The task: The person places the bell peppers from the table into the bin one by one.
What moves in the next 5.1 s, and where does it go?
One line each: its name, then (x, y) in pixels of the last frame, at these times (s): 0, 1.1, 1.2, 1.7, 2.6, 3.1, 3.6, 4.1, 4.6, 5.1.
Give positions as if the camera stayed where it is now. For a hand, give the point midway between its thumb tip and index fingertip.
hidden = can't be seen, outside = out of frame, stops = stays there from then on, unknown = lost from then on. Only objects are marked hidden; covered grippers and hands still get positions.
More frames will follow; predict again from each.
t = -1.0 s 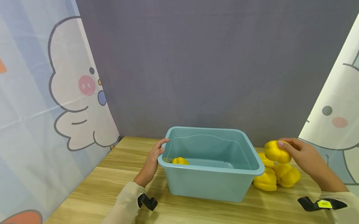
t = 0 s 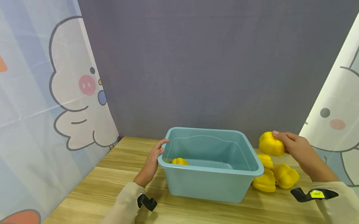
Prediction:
yellow bell pepper: (271, 144) (254, 135) (252, 135) (243, 131) (226, 131) (218, 130) (213, 129) (211, 131) (211, 135) (210, 137)
right hand: (280, 138) (259, 127) (257, 127) (248, 123) (227, 124) (219, 123) (213, 122) (210, 124) (209, 129) (208, 130)

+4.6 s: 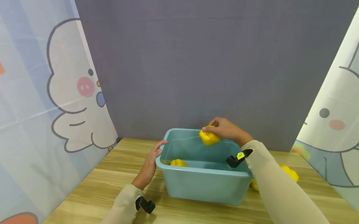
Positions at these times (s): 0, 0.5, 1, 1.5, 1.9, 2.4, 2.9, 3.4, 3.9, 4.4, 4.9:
yellow bell pepper: (210, 136) (209, 138) (209, 141) (209, 142) (209, 142) (201, 164) hidden hidden hidden hidden hidden
right hand: (208, 130) (207, 131) (207, 135) (207, 136) (207, 135) (207, 135) (212, 131) (223, 132) (233, 132) (245, 135) (260, 137)

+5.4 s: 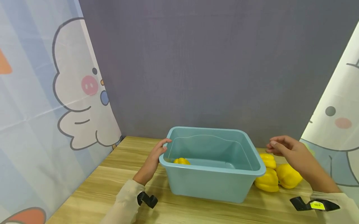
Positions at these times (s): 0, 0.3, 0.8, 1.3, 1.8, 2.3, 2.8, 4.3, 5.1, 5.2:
yellow bell pepper: (266, 180) (266, 180) (266, 180) (266, 180) (266, 180) (266, 180) (266, 180) (276, 182) (274, 178) (275, 177)
right hand: (275, 144) (275, 149) (276, 156) (278, 160) (277, 165) (277, 166) (274, 171) (267, 182) (265, 180) (265, 179)

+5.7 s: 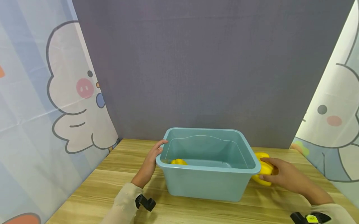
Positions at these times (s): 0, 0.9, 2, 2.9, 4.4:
yellow bell pepper: (264, 173) (269, 168) (275, 161) (279, 156) (272, 149)
right hand: (264, 172) (270, 163) (280, 157) (285, 151) (280, 144)

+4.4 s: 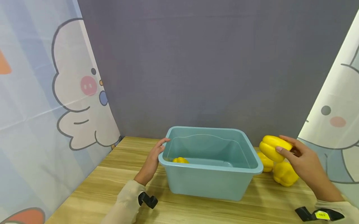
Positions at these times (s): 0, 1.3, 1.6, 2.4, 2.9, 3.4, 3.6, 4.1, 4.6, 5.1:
yellow bell pepper: (275, 149) (257, 136) (252, 136) (237, 136) (230, 138) (222, 138) (218, 140) (212, 141) (209, 141) (207, 144)
right hand: (283, 144) (265, 129) (258, 127) (239, 129) (230, 131) (221, 133) (218, 135) (213, 137) (210, 137) (209, 135)

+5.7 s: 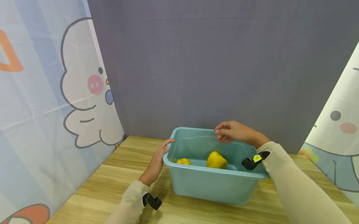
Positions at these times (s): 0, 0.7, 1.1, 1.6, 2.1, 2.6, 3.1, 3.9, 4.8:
right hand: (217, 133) (230, 131) (238, 130) (250, 130) (261, 133) (266, 140) (276, 148) (281, 160) (295, 161)

